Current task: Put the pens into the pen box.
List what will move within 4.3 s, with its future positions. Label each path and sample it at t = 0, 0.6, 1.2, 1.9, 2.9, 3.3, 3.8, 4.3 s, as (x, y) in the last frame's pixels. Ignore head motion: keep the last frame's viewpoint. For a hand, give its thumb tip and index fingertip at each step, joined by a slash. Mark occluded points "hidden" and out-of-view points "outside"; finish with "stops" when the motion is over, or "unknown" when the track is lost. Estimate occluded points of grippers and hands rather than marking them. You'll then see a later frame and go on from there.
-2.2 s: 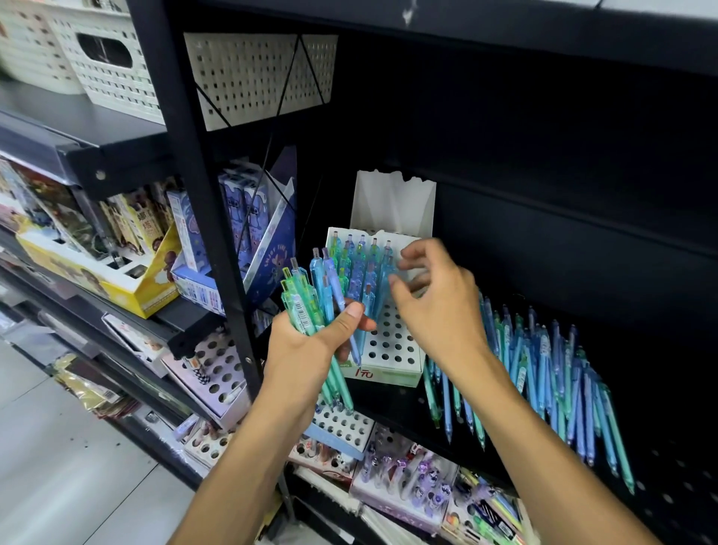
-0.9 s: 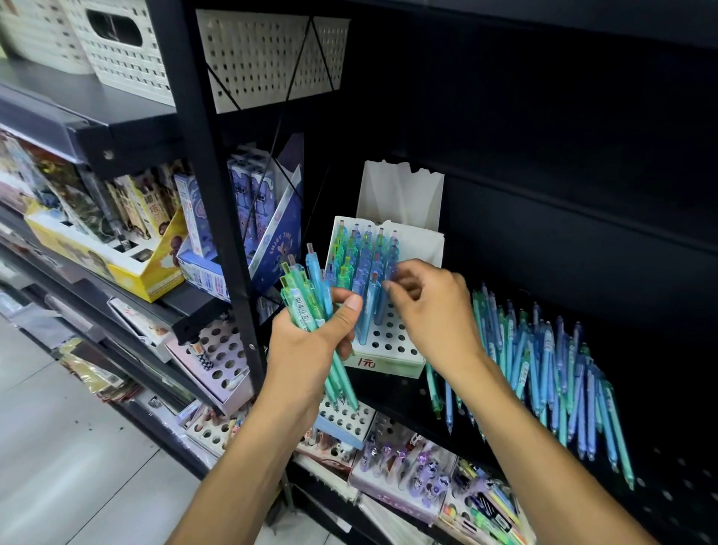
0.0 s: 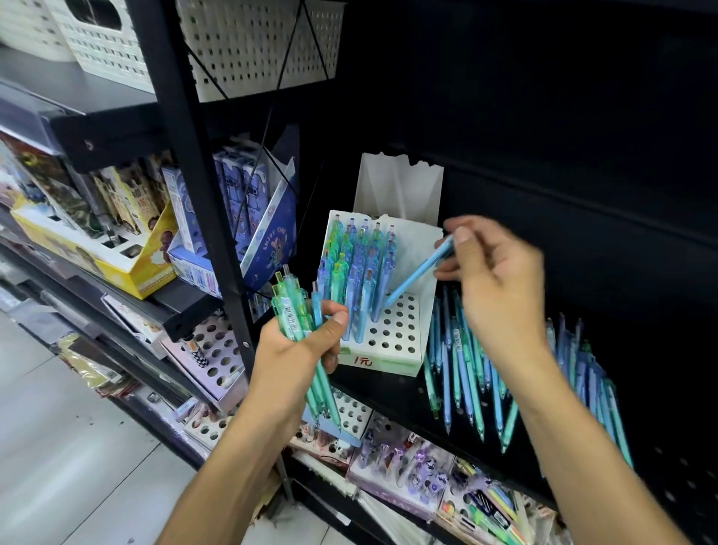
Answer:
bunch of green and blue pens: (305, 346) (323, 345) (331, 368) (318, 365) (350, 354) (364, 357) (381, 369) (386, 365)
light blue pen: (422, 271) (380, 299) (383, 294) hidden hidden hidden hidden hidden
light blue pen: (319, 320) (336, 317) (467, 248) (380, 311) (391, 305) stops
left hand: (344, 319)/(342, 318) (365, 319)/(362, 319) (379, 346)/(378, 343) (327, 307)/(334, 315) (369, 318)/(375, 304) (382, 323)/(392, 302) (408, 339)/(417, 335) (412, 339)/(422, 333)
right hand: (464, 234)/(445, 224) (382, 275)/(385, 274) (517, 207)/(494, 201) (387, 288)/(387, 274) (365, 369)/(368, 363) (376, 369)/(389, 372) (394, 302)/(398, 309) (397, 308)/(398, 319)

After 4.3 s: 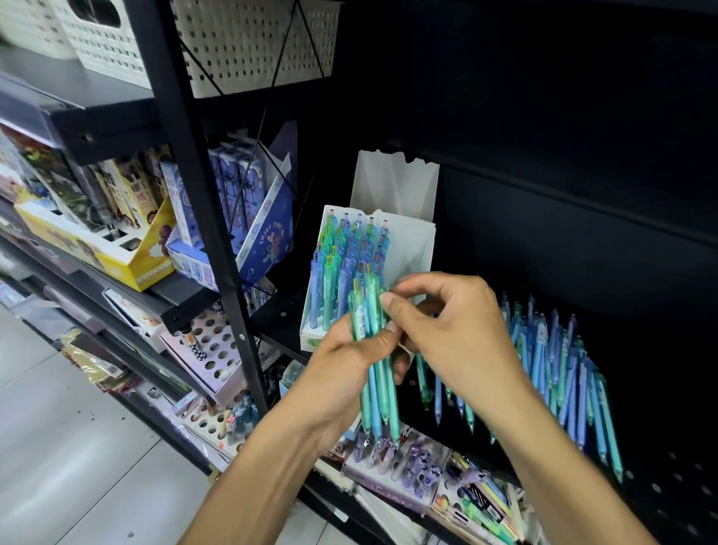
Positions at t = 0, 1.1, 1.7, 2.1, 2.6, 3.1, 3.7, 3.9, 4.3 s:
bunch of green and blue pens: (375, 354) (324, 332) (324, 334) (335, 334) (363, 353) (325, 348) (329, 351) (335, 348) (341, 348)
green pen: (384, 343) (406, 246) (407, 252) (395, 255) (393, 251) (393, 251) (393, 251) hidden hidden
green pen: hidden hidden hidden hidden (374, 331) (471, 217) (399, 258) (393, 263) (392, 262)
left hand: (401, 329)/(410, 323) (337, 299)/(342, 300) (339, 301)/(345, 302) (351, 300)/(358, 303) (400, 324)/(393, 341) (352, 308)/(357, 320) (348, 310)/(361, 319) (351, 307)/(364, 319) (366, 311)/(381, 311)
right hand: (387, 299)/(387, 310) (425, 222)/(423, 216) (429, 224)/(427, 219) (405, 234)/(406, 231) (359, 281)/(375, 304) (504, 176)/(508, 167) (402, 233)/(409, 230) (398, 239)/(406, 239) (397, 234)/(412, 251)

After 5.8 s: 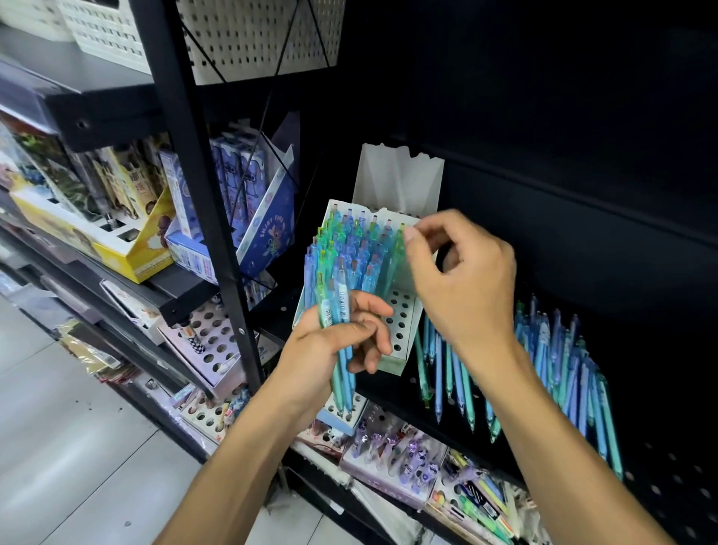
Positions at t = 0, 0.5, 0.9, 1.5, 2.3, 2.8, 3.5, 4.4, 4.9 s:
bunch of green and blue pens: (339, 343) (306, 332) (302, 331) (316, 334) hidden hidden hidden hidden hidden
light blue pen: (346, 328) (456, 243) (394, 289) (383, 293) (387, 284) hidden hidden hidden hidden
light blue pen: hidden (308, 324) (305, 323) (318, 321) (446, 265) (381, 300) (383, 295) hidden hidden
green pen: hidden (302, 331) (299, 330) (314, 335) (288, 323) (294, 326) (437, 290) (378, 306) (377, 305)
left hand: (373, 330)/(389, 321) (336, 339)/(358, 297) (333, 335)/(350, 296) (345, 340)/(364, 308) (315, 333)/(336, 299) (319, 336)/(341, 305) (368, 310)/(337, 277) (367, 338)/(294, 264) (587, 363)/(568, 333)
right hand: (392, 241)/(395, 241) (484, 208)/(489, 210) (395, 265)/(405, 268) (378, 271)/(396, 260) (471, 236)/(475, 235) (381, 280)/(383, 282) (481, 252)/(475, 242) (402, 298)/(405, 287) (606, 404)/(620, 400)

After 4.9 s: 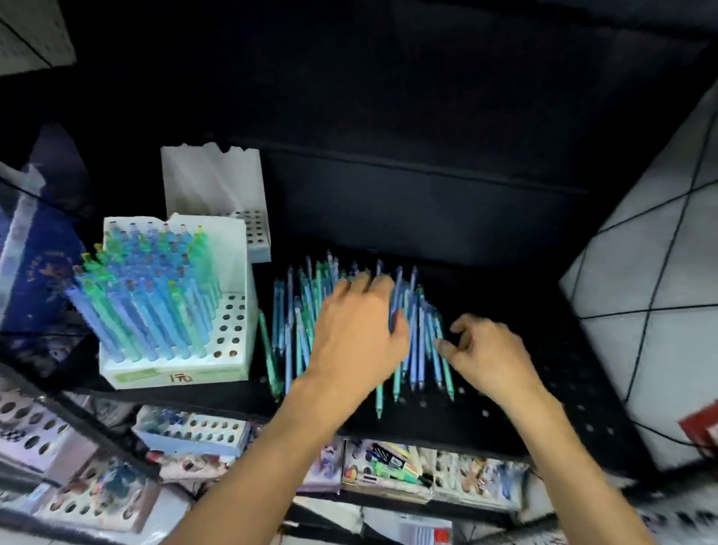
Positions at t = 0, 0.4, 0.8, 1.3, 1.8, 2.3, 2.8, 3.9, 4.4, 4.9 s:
bunch of mostly blue pens: (387, 331) (402, 329) (422, 327) (416, 323) (415, 313) (406, 318) (392, 321) (386, 317) (373, 324) (422, 305)
periwinkle pen: hidden hidden hidden hidden (448, 307) (462, 306) (518, 254) (489, 262) (464, 281) (470, 265)
green pen: (443, 360) (472, 354) (473, 350) (483, 356) stops
periwinkle pen: hidden hidden (464, 282) (464, 285) (464, 288) (468, 294) (475, 285) (499, 279) (477, 286) (433, 309)
left hand: (398, 310)/(385, 288) (425, 324)/(393, 294) (444, 326)/(417, 303) (442, 329)/(414, 296) (433, 323)/(404, 298) (424, 329)/(403, 298) (422, 323)/(394, 281) (402, 327)/(388, 288) (393, 315)/(391, 314) (435, 298)/(439, 298)
right hand: (437, 337)/(450, 329) (461, 343)/(469, 337) (464, 331)/(473, 334) (446, 267)/(440, 256) (475, 272)/(473, 273) (487, 273)/(489, 281) (522, 238)/(534, 233) (500, 285)/(503, 297) (487, 284)/(472, 287) (459, 304)/(449, 287)

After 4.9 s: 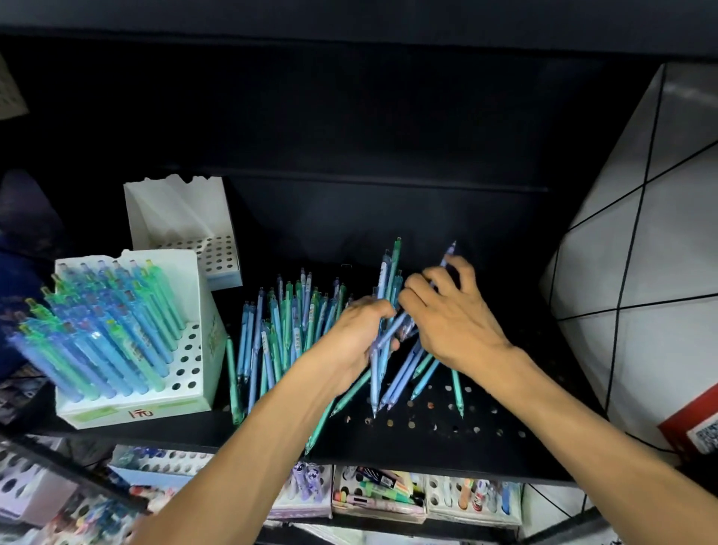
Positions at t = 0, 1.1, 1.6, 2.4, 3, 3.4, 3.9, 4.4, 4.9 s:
bunch of mostly blue pens: (381, 320) (338, 322) (294, 334) (158, 351) (51, 392) (55, 392) (59, 393) (54, 395) (75, 393)
periwinkle pen: (432, 275) (352, 234) (296, 275) (165, 334) (91, 281) (101, 306) (92, 308) (116, 308) outside
green pen: (392, 281) (337, 285) (318, 314) (195, 340) (100, 397) (106, 397) (110, 395) (104, 397) (120, 393)
periwinkle pen with barcode: hidden (329, 323) (271, 316) (110, 327) (3, 386) (17, 383) (19, 384) (13, 387) (34, 379)
left hand: (394, 312)/(398, 312) (351, 304)/(356, 297) (292, 303)/(298, 308) (168, 303)/(193, 322) (71, 374)/(106, 399) (78, 374)/(112, 398) (79, 372)/(114, 393) (78, 371)/(110, 394) (96, 361)/(126, 389)
right hand: (425, 315)/(413, 299) (323, 234)/(337, 254) (291, 290)/(295, 271) (201, 306)/(184, 320) (168, 257)/(163, 237) (158, 277)/(161, 259) (156, 284)/(152, 264) (163, 280)/(159, 259) (77, 357)/(86, 343)

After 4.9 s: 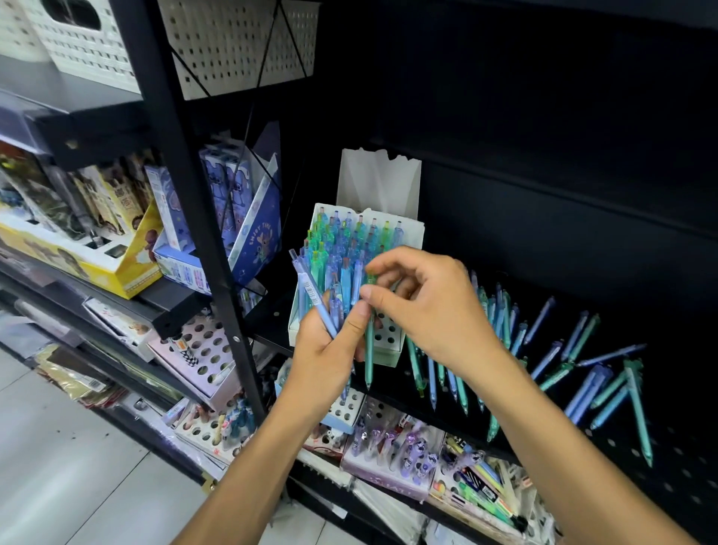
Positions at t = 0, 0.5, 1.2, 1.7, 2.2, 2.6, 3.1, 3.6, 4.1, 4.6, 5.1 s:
bunch of mostly blue pens: (340, 320) (316, 318) (327, 317) (338, 318) (324, 318) (328, 318) (333, 315) (353, 325) (315, 320) (340, 338) (334, 330)
green pen: (370, 331) (415, 256) (395, 261) (394, 260) (392, 259) (392, 259) hidden hidden hidden hidden hidden
periwinkle pen: hidden (334, 292) (343, 294) (358, 293) (464, 231) (406, 269) (388, 280) stops
light blue pen: hidden hidden hidden hidden hidden (342, 299) (348, 296) (376, 297) (409, 280) (386, 288) (386, 288)
periwinkle pen with barcode: (315, 299) (291, 301) (302, 302) (314, 300) (308, 305) (312, 302) (316, 298) (341, 305) (300, 298) (333, 311) (482, 232)
left hand: (366, 299)/(371, 330) (339, 298)/(362, 312) (351, 301)/(369, 318) (364, 301)/(378, 323) (347, 302)/(360, 338) (349, 301)/(364, 335) (356, 298)/(374, 325) (382, 311)/(395, 338) (338, 302)/(357, 312) (369, 316)/(379, 328) (357, 317)/(360, 331)
right hand: (359, 292)/(363, 283) (431, 223)/(436, 217) (401, 228)/(404, 219) (374, 260)/(376, 260) (491, 205)/(486, 196) (419, 248)/(414, 235) (394, 258)/(386, 250) (373, 279)/(377, 277) (419, 253)/(425, 256) (395, 265)/(404, 273) (483, 214)/(489, 217)

